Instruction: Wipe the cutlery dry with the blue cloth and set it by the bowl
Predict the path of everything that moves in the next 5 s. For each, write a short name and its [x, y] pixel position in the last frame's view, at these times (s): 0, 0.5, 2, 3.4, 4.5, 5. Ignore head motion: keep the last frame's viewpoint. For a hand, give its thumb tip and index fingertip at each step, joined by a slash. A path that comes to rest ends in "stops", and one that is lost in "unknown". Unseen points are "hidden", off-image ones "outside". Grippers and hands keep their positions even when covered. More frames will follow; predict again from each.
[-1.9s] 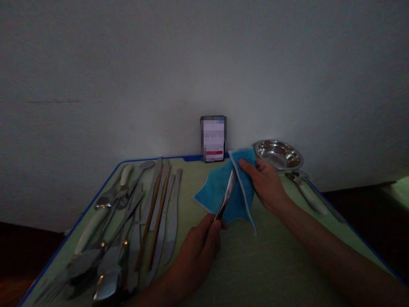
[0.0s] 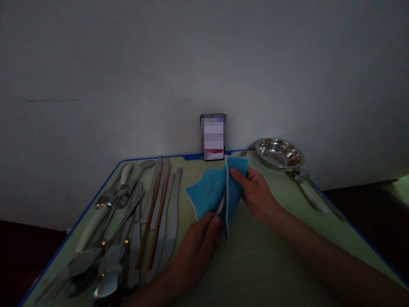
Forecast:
blue cloth with white trim: [218, 189] [223, 184] [237, 173] [222, 199] [231, 186] [226, 190]
steel table knife: [220, 206] [224, 197] [223, 196] [216, 190] [225, 204] [220, 207]
left hand: [221, 219]/[219, 236] [221, 215]/[221, 225] [217, 216]/[219, 220] [214, 211]/[217, 215] [221, 218]/[220, 231] [219, 216]/[217, 232]
right hand: [232, 170]/[227, 172] [249, 155]/[236, 161] [253, 154]/[251, 152] [220, 186]/[222, 192] [253, 152]/[243, 162] [244, 162]/[239, 176]

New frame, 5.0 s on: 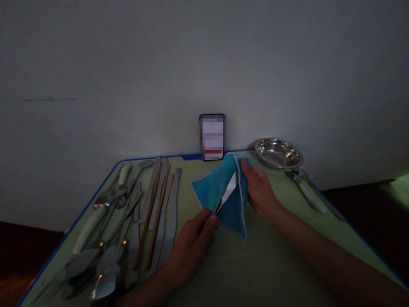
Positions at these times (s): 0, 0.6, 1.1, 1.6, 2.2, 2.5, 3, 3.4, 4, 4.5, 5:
blue cloth with white trim: [225, 190] [216, 200] [225, 187] [215, 195] [219, 188] [226, 187] [225, 188] [225, 188] [225, 188] [224, 188] [213, 191]
steel table knife: [219, 208] [218, 197] [221, 202] [218, 200] [222, 201] [223, 201] [223, 201] [222, 201] [222, 202] [222, 202] [217, 202]
right hand: [243, 163]/[238, 176] [228, 178]/[226, 192] [252, 157]/[236, 163] [233, 176]/[227, 188] [247, 163]/[238, 172] [250, 160]/[239, 166] [248, 162]/[237, 168] [247, 162]/[237, 168] [247, 162]/[235, 169] [247, 164]/[236, 171] [237, 168]/[230, 177]

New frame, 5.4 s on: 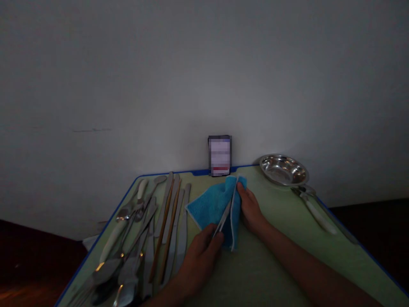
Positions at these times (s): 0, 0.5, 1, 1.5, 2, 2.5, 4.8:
blue cloth with white trim: [219, 207] [218, 206] [218, 207] [220, 199] [214, 204] [218, 201] hidden
steel table knife: [221, 223] [220, 219] [220, 219] [220, 222] [219, 219] [218, 218] [214, 209]
left hand: [221, 232]/[222, 230] [222, 230]/[225, 236] [219, 229]/[217, 231] [223, 229]/[225, 237] [220, 227]/[223, 231] [217, 225]/[221, 234] [210, 221]/[211, 244]
right hand: [239, 185]/[232, 190] [236, 183]/[231, 191] [236, 184]/[229, 190] [241, 180]/[234, 180] [230, 191]/[225, 188] [233, 185]/[230, 184] unknown

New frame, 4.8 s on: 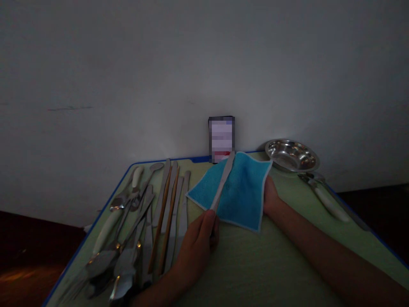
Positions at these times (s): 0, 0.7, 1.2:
steel table knife: [217, 197] [229, 206] [218, 202]
left hand: [213, 211]/[215, 235] [227, 227]/[226, 249] [220, 217]/[228, 223]

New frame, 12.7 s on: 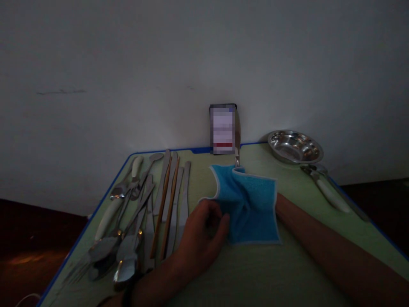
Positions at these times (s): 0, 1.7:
steel table knife: [237, 162] [188, 114]
left hand: [224, 216]/[220, 219] [195, 117]/[207, 126]

